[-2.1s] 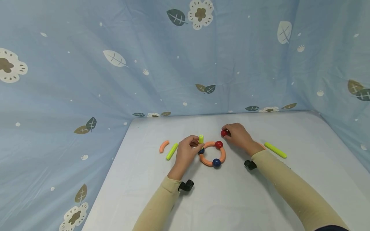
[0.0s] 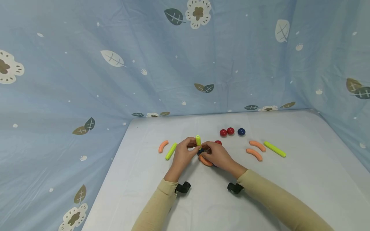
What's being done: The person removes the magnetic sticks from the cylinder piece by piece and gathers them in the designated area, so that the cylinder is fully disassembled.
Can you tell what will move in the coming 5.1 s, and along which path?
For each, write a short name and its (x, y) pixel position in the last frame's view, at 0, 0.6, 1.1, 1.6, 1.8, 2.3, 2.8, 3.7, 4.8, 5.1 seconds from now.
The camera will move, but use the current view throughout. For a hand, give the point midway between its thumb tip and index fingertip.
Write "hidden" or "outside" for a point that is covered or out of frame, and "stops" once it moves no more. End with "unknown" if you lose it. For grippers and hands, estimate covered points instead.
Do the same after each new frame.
lime green straight stick: (198, 141) (199, 142) (198, 140) (188, 135) (186, 135) (186, 138) stops
blue magnetic ball: hidden hidden hidden hidden hidden hidden hidden (216, 164) (215, 156) (215, 156)
red magnetic ball: (218, 143) (218, 143) (218, 143) (219, 143) (219, 143) (218, 143) (218, 143) (218, 143) (208, 140) (207, 139)
orange curved stick: hidden hidden hidden hidden hidden hidden hidden (207, 144) (200, 144) (199, 143)
left hand: (199, 145) (199, 145) (197, 142) (186, 137) (184, 137) (184, 139) (183, 140) (192, 143) (201, 158) (202, 162)
right hand: (200, 151) (199, 152) (200, 151) (200, 152) (200, 152) (200, 152) (199, 152) (207, 153) (214, 157) (213, 157)

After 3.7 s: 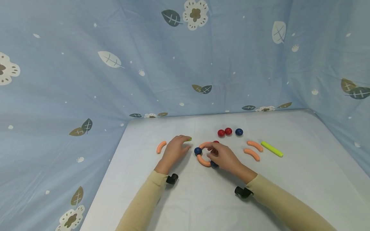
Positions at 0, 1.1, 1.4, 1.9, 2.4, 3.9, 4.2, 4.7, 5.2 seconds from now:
blue magnetic ball: (214, 164) (213, 156) (213, 156) (212, 154) (212, 149) (211, 145) (211, 146) (212, 147) (214, 147)
red magnetic ball: (216, 143) (206, 140) (205, 140) (203, 139) (197, 138) (194, 140) stops
orange curved stick: (205, 144) (198, 144) (197, 144) (196, 143) (191, 144) (190, 144) (190, 145) (190, 146) (192, 147)
orange curved stick: hidden (213, 145) (213, 145) (210, 144) (206, 140) (203, 140) (204, 139) stops
left hand: (190, 144) (199, 158) (200, 162) (200, 162) (201, 162) (195, 157) (192, 157) (195, 159) (196, 160)
right hand: (205, 153) (212, 157) (211, 157) (210, 156) (211, 149) (207, 155) (203, 160) (203, 165) (207, 167)

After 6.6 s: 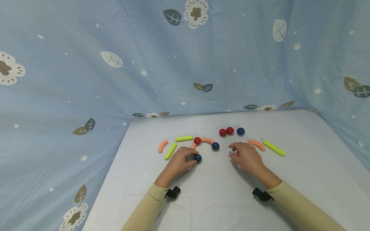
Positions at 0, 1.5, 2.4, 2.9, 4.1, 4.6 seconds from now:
blue magnetic ball: (198, 158) (207, 160) (213, 156) (224, 140) stops
blue magnetic ball: (216, 146) (208, 141) (208, 140) (208, 140) (202, 141) (202, 141)
red magnetic ball: (197, 141) (191, 149) (192, 149) (191, 149) (197, 157) (197, 158)
orange curved stick: (193, 146) (197, 159) (198, 159) (198, 159) (204, 163) (226, 159)
orange curved stick: (208, 140) (198, 142) (198, 142) (198, 141) (196, 147) (196, 147)
left hand: (197, 159) (193, 151) (194, 151) (194, 151) (197, 158) (197, 159)
right hand: (230, 153) (208, 149) (211, 158) (221, 141) (205, 167) (225, 163)

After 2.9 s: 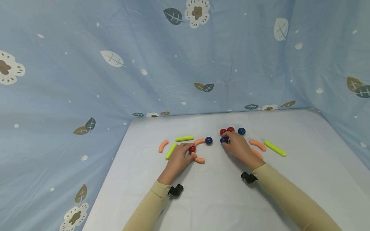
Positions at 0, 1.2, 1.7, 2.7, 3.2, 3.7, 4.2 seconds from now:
blue magnetic ball: (209, 141) (203, 141) (202, 141) (197, 149) (194, 150) stops
red magnetic ball: (192, 149) (197, 157) (198, 158) (209, 165) (205, 165) (214, 149) (214, 140)
orange curved stick: (198, 160) (205, 164) (227, 160) stops
orange curved stick: (199, 141) (197, 147) (197, 147) (201, 162) (197, 161) stops
left hand: (194, 151) (197, 158) (198, 159) (201, 159) (196, 152) stops
right hand: (222, 141) (206, 167) (226, 163) (213, 163) (204, 167) (212, 152) (212, 140)

